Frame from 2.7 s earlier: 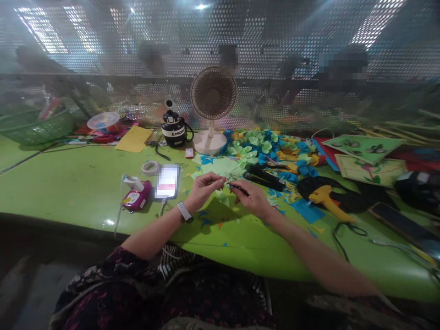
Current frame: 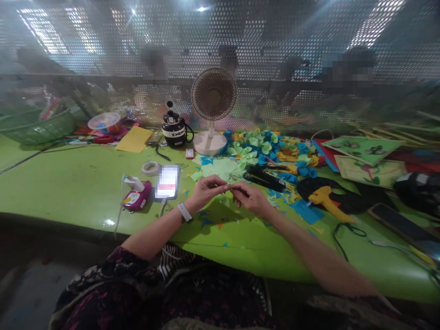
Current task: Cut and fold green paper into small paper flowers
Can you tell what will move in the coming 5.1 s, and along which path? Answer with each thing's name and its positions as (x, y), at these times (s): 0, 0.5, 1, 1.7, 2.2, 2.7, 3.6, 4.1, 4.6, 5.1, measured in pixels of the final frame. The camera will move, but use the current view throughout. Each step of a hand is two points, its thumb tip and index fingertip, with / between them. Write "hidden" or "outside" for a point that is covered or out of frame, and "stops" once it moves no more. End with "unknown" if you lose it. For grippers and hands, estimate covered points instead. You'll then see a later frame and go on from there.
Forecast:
light green paper flower: (228, 187) (227, 182) (224, 178) (230, 186) (229, 181) (229, 185) (230, 190) (231, 191) (223, 194) (228, 195)
thin dark blue pen: (239, 190) (238, 189) hidden hidden hidden (243, 194) hidden hidden (247, 205) (247, 205)
left hand: (229, 189)/(225, 188) (224, 180)/(219, 182) (222, 177)/(219, 178) (230, 190)/(227, 190) (227, 185)/(225, 185) (227, 185)/(224, 184) (231, 193)/(232, 192) (229, 190)/(230, 191) (216, 196)/(226, 190) (215, 198)/(225, 194)
right hand: (231, 192)/(227, 191) (232, 191)/(229, 191) (238, 188)/(238, 189) (234, 196)/(226, 183) (241, 182)/(238, 179) (240, 197)/(238, 197) (233, 194)/(231, 192) (236, 191)/(235, 193) (247, 184)/(245, 186) (239, 194)/(237, 196)

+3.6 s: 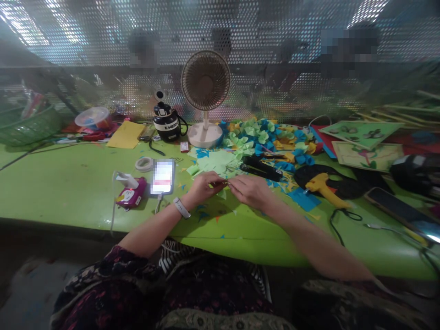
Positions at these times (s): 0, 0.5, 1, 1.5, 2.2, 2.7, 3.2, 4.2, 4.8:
light green paper flower: (226, 182) (228, 183) (220, 186) (225, 187) (225, 176) (226, 172) (219, 168) (225, 176) (223, 174)
left hand: (228, 185)/(228, 183) (225, 183)/(226, 183) (213, 189)/(222, 182) (212, 190)/(222, 187) (219, 177)/(216, 173) (217, 176)/(217, 170) (211, 161)/(211, 168) (217, 169)/(211, 171) (214, 166)/(210, 168)
right hand: (230, 186)/(228, 184) (232, 183)/(231, 184) (243, 175)/(241, 178) (236, 186)/(234, 188) (232, 181)/(232, 180) (238, 178)/(230, 175) (236, 182)/(226, 173) (234, 184)/(225, 172) (308, 175)/(308, 166)

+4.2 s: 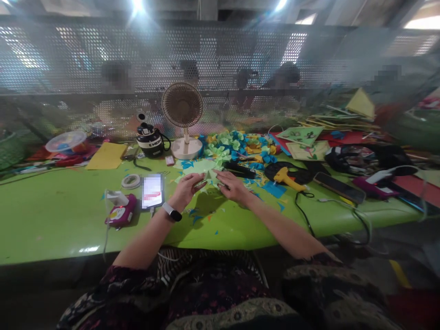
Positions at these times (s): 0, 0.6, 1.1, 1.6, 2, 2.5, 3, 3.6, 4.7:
yellow hot glue gun: (284, 177) (279, 173) (282, 174) (310, 157) (236, 174) (226, 178) (226, 179) (226, 180) hidden
right hand: (219, 185)/(210, 177) (273, 170)/(272, 163) (283, 183)/(286, 176) (289, 163)/(291, 163) (230, 181)/(232, 187) (217, 186)/(224, 191) (216, 186)/(224, 191) (215, 186)/(219, 190) unknown

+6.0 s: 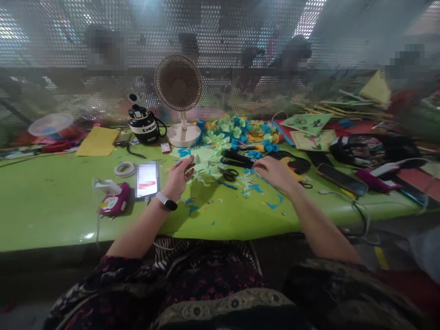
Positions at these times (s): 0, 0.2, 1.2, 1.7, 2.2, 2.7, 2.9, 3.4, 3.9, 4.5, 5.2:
light green paper flower: (201, 167) (200, 167) (209, 168) (211, 168) (211, 170) (213, 169) (213, 170) (212, 170) (205, 169) (205, 169) (209, 170)
thin dark blue pen: (229, 186) hidden hidden hidden hidden hidden hidden hidden hidden hidden (223, 176)
left hand: (193, 158)/(191, 159) (192, 156)/(190, 158) (207, 167)/(201, 164) (212, 172)/(207, 168) (212, 173)/(207, 169) (210, 171)/(203, 166) (209, 171)/(202, 166) (209, 170)/(202, 166) (201, 163)/(199, 164) (204, 164)/(202, 167) (207, 167)/(203, 170)
right hand: (254, 169)/(254, 169) (223, 179)/(222, 181) (213, 170)/(214, 173) (214, 171)/(212, 172) (214, 172)/(211, 173) (217, 169)/(216, 168) (214, 173)/(215, 170) (215, 171)/(214, 172) (215, 170)/(215, 171) (209, 180)/(208, 181) (214, 174)/(212, 175)

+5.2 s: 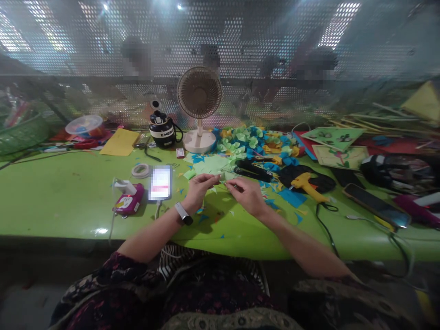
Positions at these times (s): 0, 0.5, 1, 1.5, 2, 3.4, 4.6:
thin dark blue pen: (236, 187) (238, 185) (238, 185) (239, 185) (237, 186) (243, 173) (241, 180)
right hand: (227, 184)/(225, 185) (228, 182)/(227, 184) (229, 181)/(227, 183) (229, 182)/(227, 183) (228, 183)/(228, 182) (237, 175)/(239, 171) (231, 181)/(232, 179)

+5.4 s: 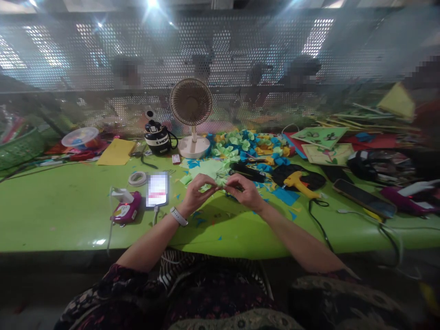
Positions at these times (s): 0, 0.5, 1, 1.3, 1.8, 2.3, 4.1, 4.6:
thin dark blue pen: (235, 187) (236, 187) (233, 193) (232, 191) (233, 190) (237, 187) (235, 198) (235, 198)
left hand: (221, 189)/(217, 188) (220, 190)/(217, 189) (215, 185)/(214, 180) (213, 183)/(209, 177) (210, 180)/(209, 176) (212, 180)/(210, 186) (214, 184)/(212, 189) (208, 177)/(207, 183)

